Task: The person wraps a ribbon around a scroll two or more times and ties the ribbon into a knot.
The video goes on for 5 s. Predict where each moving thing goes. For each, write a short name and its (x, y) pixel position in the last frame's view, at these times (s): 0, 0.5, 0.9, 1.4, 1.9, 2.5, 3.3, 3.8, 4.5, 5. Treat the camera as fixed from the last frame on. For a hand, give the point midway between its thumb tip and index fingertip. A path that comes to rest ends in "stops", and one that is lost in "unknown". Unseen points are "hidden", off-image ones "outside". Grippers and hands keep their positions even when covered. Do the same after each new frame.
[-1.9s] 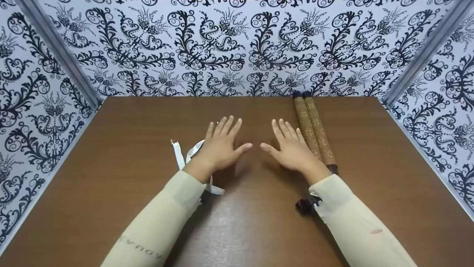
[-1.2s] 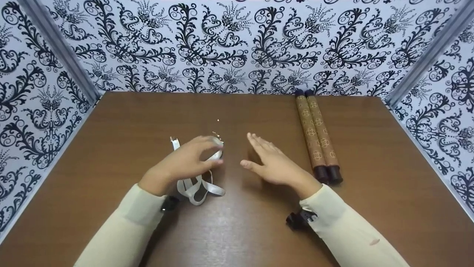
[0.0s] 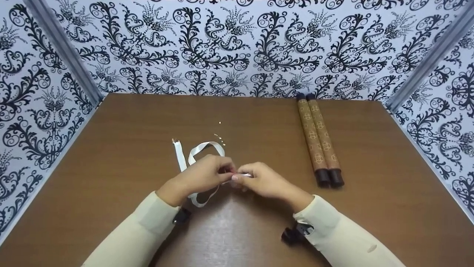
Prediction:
white satin ribbon: (194, 157) (195, 159) (195, 159) (240, 172) (236, 175) (232, 174) (228, 177) stops
left hand: (236, 179) (239, 174) (237, 173) (235, 174) (229, 178) (220, 180) stops
right hand: (236, 185) (247, 174) (259, 170) (281, 173) (299, 174) (309, 175) (318, 175) (320, 177) (317, 119) (309, 110)

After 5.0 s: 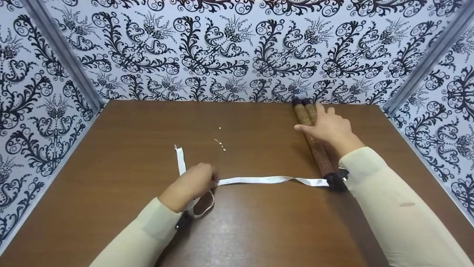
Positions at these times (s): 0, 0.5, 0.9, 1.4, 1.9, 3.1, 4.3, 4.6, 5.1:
rolled gold and red scroll: (317, 142) (317, 142) (316, 140) (317, 140) (318, 139) (330, 137) (308, 145) (298, 153) (290, 161)
right hand: (308, 115) (310, 122) (311, 126) (314, 132) (314, 133) (327, 129) (304, 135) (295, 142) (287, 150)

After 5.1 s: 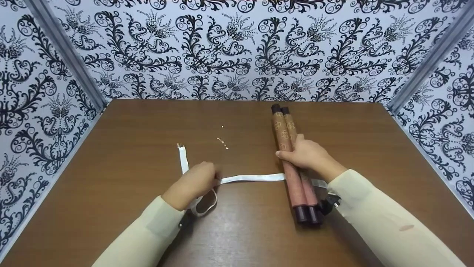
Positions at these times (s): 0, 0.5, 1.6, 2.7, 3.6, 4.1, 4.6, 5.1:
white satin ribbon: (230, 179) (230, 179) (231, 179) (230, 179) (230, 178) (232, 175) (243, 177) (243, 172)
left hand: (220, 186) (220, 186) (219, 185) (221, 185) (220, 184) (223, 179) (237, 179) (235, 175)
right hand: (290, 149) (288, 150) (285, 153) (305, 159) (309, 183) (309, 181) (310, 177) (312, 172)

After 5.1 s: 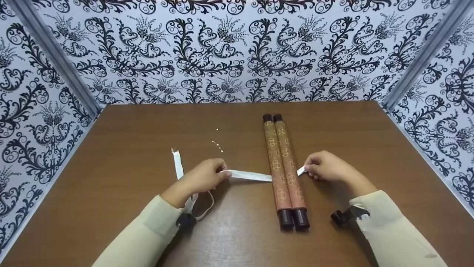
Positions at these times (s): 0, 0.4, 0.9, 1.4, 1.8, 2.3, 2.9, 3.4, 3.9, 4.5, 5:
white satin ribbon: (238, 174) (248, 167) (242, 175) (247, 188) (249, 175) (252, 174) (255, 171) stops
left hand: (230, 178) (239, 167) (239, 172) (235, 196) (238, 182) (239, 177) (238, 172) (239, 171) (242, 170) stops
right hand: (307, 173) (313, 166) (324, 159) (333, 154) (335, 152) (343, 149) (355, 146) (354, 143) (300, 165) (301, 172) (304, 170)

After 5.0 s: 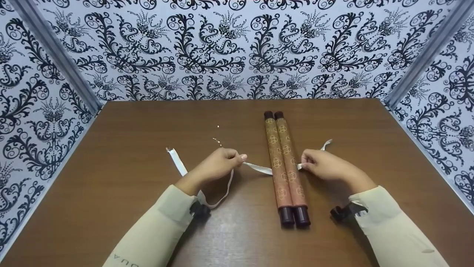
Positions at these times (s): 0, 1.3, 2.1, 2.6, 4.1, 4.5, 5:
white satin ribbon: (258, 168) (258, 166) (259, 166) (262, 172) (282, 154) (287, 156) (292, 154)
left hand: (243, 165) (240, 159) (239, 156) (239, 169) (298, 137) (306, 139) (306, 142)
right hand: (305, 168) (333, 155) (349, 150) (352, 149) (336, 167) (319, 171) (320, 172)

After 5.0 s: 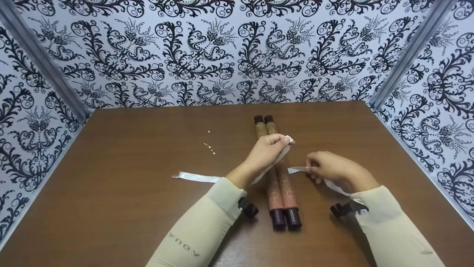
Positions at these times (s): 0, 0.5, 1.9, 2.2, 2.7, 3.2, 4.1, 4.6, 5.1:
white satin ribbon: (281, 157) (282, 157) (288, 152) (289, 150) (288, 151) (286, 153) (285, 152) stops
right hand: (310, 174) (305, 177) (290, 127) (286, 118) (278, 124) (270, 138) (288, 150) (288, 157) (287, 160)

